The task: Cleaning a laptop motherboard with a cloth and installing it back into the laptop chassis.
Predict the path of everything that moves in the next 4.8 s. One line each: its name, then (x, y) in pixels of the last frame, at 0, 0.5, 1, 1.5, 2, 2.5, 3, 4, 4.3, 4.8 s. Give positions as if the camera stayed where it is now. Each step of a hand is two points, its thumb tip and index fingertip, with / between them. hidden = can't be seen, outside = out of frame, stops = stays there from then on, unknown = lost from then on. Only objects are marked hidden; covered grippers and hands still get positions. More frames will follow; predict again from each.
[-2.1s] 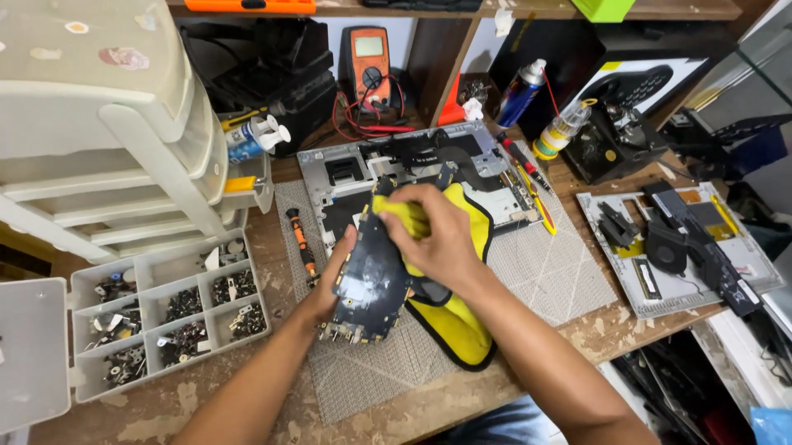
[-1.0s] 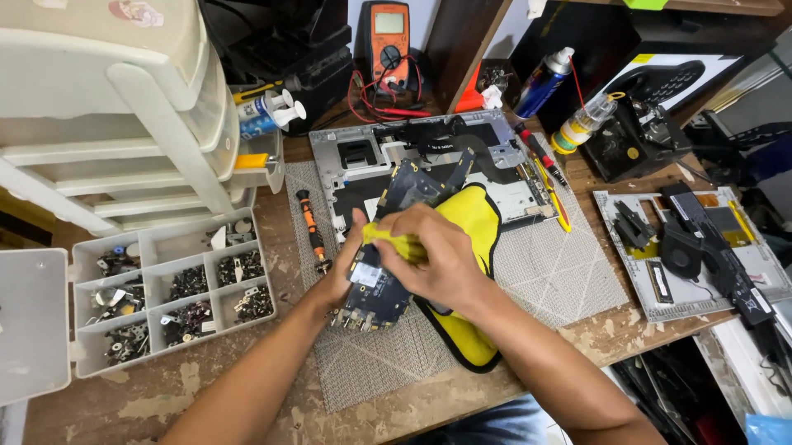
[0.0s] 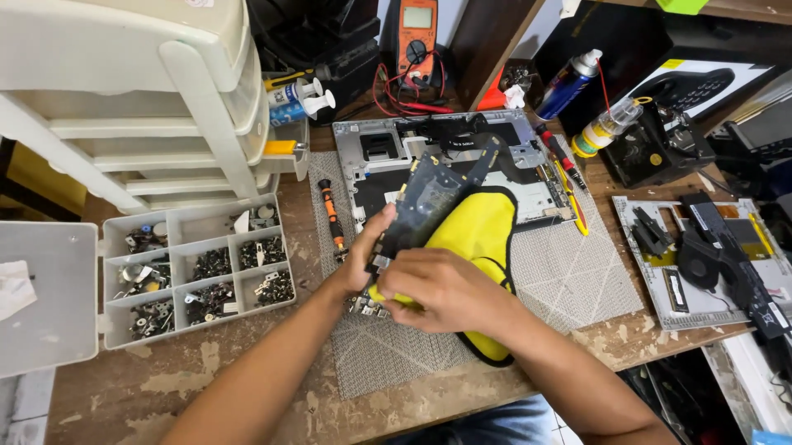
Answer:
black laptop motherboard: (416, 222) (417, 217) (411, 216) (408, 218) (398, 219) (394, 227) (392, 225) (414, 223) (420, 220) (413, 224)
yellow cloth with black trim: (478, 260) (473, 256) (478, 260) (488, 259) (501, 265) (513, 285) (515, 286) (505, 248) (512, 249) (501, 249)
left hand: (396, 242)/(389, 197) (399, 236)/(402, 197) (383, 191)/(421, 214) (387, 203)/(414, 202) (371, 217)/(370, 184) (359, 201)/(387, 192) (347, 200)/(379, 198) (380, 212)/(416, 217) (389, 215)/(425, 217) (376, 223)/(410, 229)
right hand: (383, 292)/(391, 300) (374, 298)/(387, 311) (387, 275)/(409, 290) (410, 284)/(426, 298) (441, 288)/(440, 295) (474, 253)/(476, 257) (462, 252)/(478, 259) (420, 285)/(430, 296) (414, 263)/(426, 280) (405, 271)/(423, 286)

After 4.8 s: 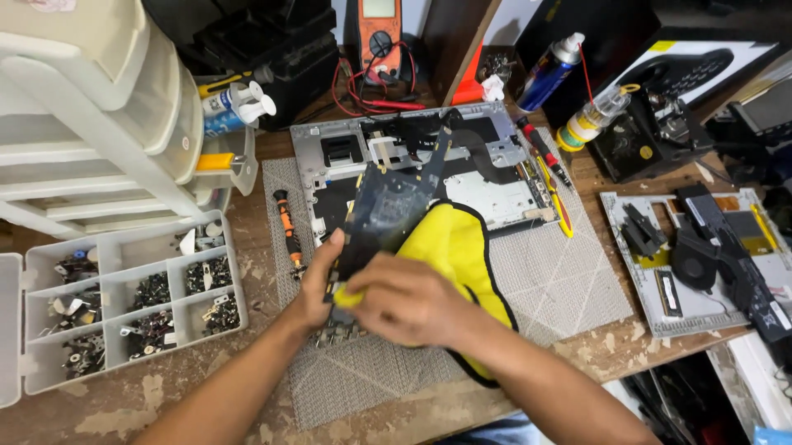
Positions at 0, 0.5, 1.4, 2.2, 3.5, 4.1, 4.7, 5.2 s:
black laptop motherboard: (377, 235) (366, 242) (369, 269) (369, 286) (373, 285) (356, 253) (349, 260) (355, 264)
yellow cloth with black trim: (458, 269) (460, 282) (462, 299) (465, 301) (464, 302) (479, 294) (482, 282) (489, 268)
left hand: (336, 236)/(375, 240) (335, 232)/(377, 238) (342, 275)/(350, 238) (372, 263)/(395, 252) (354, 236)/(413, 247) (329, 224)/(370, 228) (328, 225)/(363, 231) (362, 208)/(412, 219)
right hand: (352, 298)/(372, 313) (376, 265)/(396, 281) (416, 218)/(432, 240) (429, 214)/(454, 241) (435, 206)/(458, 237) (469, 208)/(498, 221) (465, 199)/(488, 210) (510, 178)/(537, 183)

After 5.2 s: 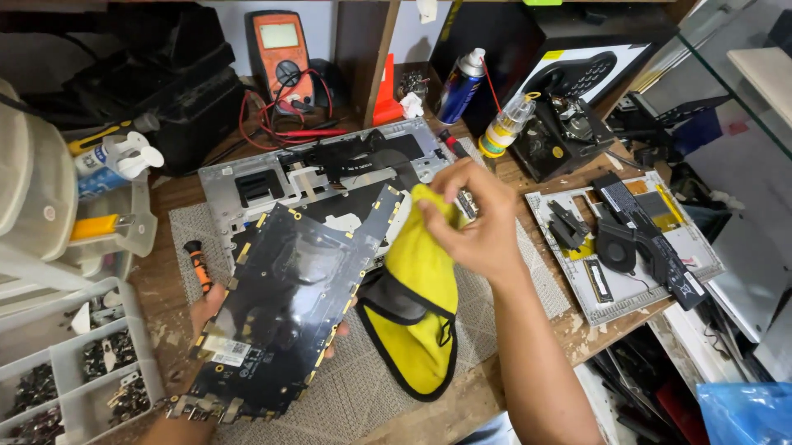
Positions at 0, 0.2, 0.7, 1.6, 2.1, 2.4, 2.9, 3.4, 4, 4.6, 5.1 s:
black laptop motherboard: (285, 309) (285, 307) (288, 314) (300, 319) (309, 322) (306, 316) (309, 309) (283, 289) (285, 301) (284, 307) (293, 292)
yellow cloth with black trim: (415, 297) (413, 298) (408, 302) (399, 326) (383, 331) (378, 332) (378, 334) (404, 313) (394, 321) (395, 322) (376, 291)
left hand: (283, 248)/(343, 250) (273, 266)/(344, 264) (237, 297)/(332, 284) (268, 300)/(331, 291) (287, 311)/(295, 276) (313, 277)/(326, 285) (302, 267)/(314, 278) (229, 275)/(288, 262) (227, 275)/(309, 273) (241, 281)/(323, 284) (266, 278)/(292, 290)
right hand: (423, 202)/(447, 205) (401, 214)/(420, 218) (385, 219)/(406, 228) (351, 247)/(374, 262) (330, 243)/(353, 261) (314, 261)/(331, 274) (321, 237)/(338, 248) (387, 230)/(408, 231) (370, 231)/(385, 237) (360, 247)/(368, 257) (262, 376)/(280, 380)

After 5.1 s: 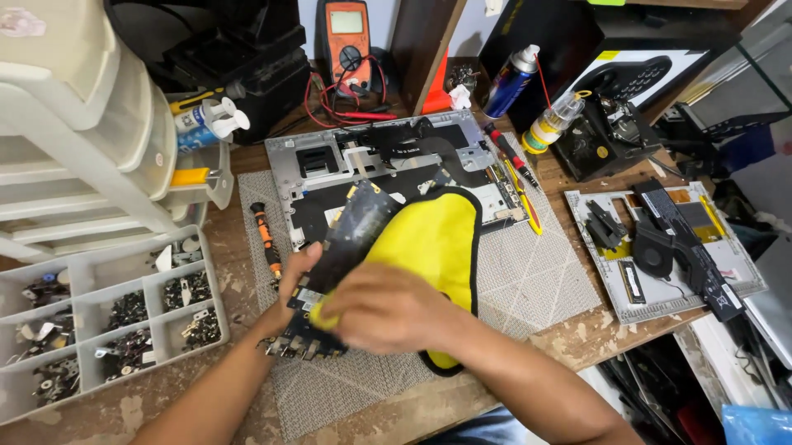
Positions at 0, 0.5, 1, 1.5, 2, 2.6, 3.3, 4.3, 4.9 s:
black laptop motherboard: (343, 262) (345, 253) (353, 251) (346, 243) (374, 251) (374, 218) (373, 220) (396, 223) (476, 205)
yellow cloth with black trim: (431, 262) (432, 255) (490, 282) (494, 303) stops
open silver laptop chassis: (392, 183) (392, 183) (392, 183) (392, 183) (392, 183) (392, 183) (392, 183) (392, 183) (392, 213)
left hand: (320, 246)/(342, 260) (319, 235)/(351, 249) (312, 239)/(371, 231) (313, 325)/(337, 201) (386, 322)/(361, 242) (293, 282)/(249, 210) (348, 275)/(343, 277) (383, 321)/(347, 287) (397, 301)/(395, 274)
right hand: (329, 323)/(343, 329) (355, 334)/(367, 341) (454, 261)/(452, 254) (439, 259)/(440, 242) (425, 317)/(389, 253) (437, 241)/(432, 208) (422, 222)/(420, 192) (445, 197)/(439, 181) (536, 214)/(526, 212)

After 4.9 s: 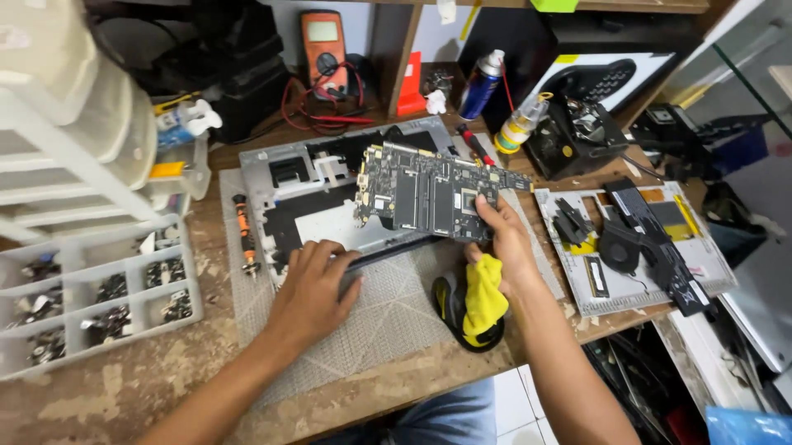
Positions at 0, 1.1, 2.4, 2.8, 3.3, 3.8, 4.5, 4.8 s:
black laptop motherboard: (431, 194) (353, 207) (403, 165) (353, 237) (348, 241) (336, 240) stops
open silver laptop chassis: (353, 201) (356, 217) stops
left hand: (359, 283)/(357, 258) (275, 322)/(294, 314) (303, 334)/(262, 238) (287, 300)/(250, 200) (305, 311)/(275, 199) (295, 301)/(272, 188) (282, 297)/(273, 283) (264, 309)/(272, 286)
right hand: (484, 202)/(478, 201) (395, 195)/(394, 192) (441, 177)/(437, 182) (399, 224)/(401, 221) (388, 229)/(411, 210) (383, 240)/(391, 219) (400, 248)/(395, 220) (403, 245)/(395, 213)

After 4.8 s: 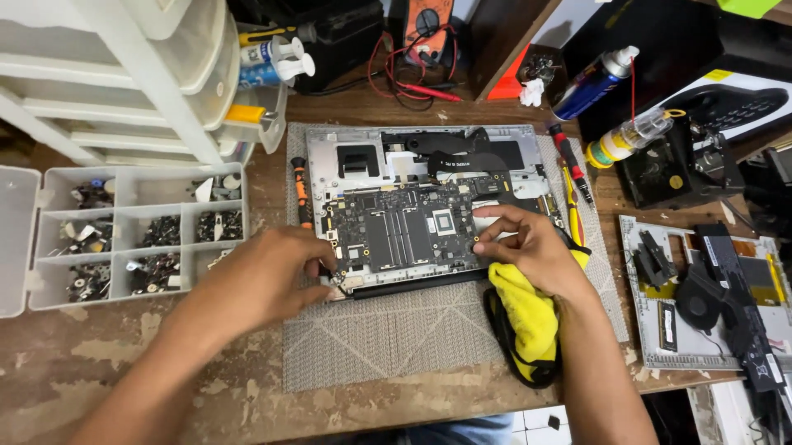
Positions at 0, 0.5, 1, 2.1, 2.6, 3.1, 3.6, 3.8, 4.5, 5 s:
yellow cloth with black trim: (527, 315) (527, 315) (527, 315) (527, 315) (528, 311) (590, 264) outside outside hidden hidden
left hand: (322, 294)/(333, 269) (306, 285)/(321, 252) (308, 315)/(325, 293) (335, 296)/(336, 191) (321, 277)/(353, 194) (382, 265)/(391, 224) (364, 253)/(366, 218) (348, 235)/(352, 207) (349, 295)/(346, 182) (348, 301)/(349, 186)
right hand: (476, 253)/(473, 214) (474, 250)/(471, 210) (474, 250)/(471, 211) (466, 293)/(451, 200) (514, 350)/(515, 278) (605, 217)/(615, 171) outside (452, 98)/(449, 72) (495, 227)/(471, 180) (494, 225)/(472, 190)

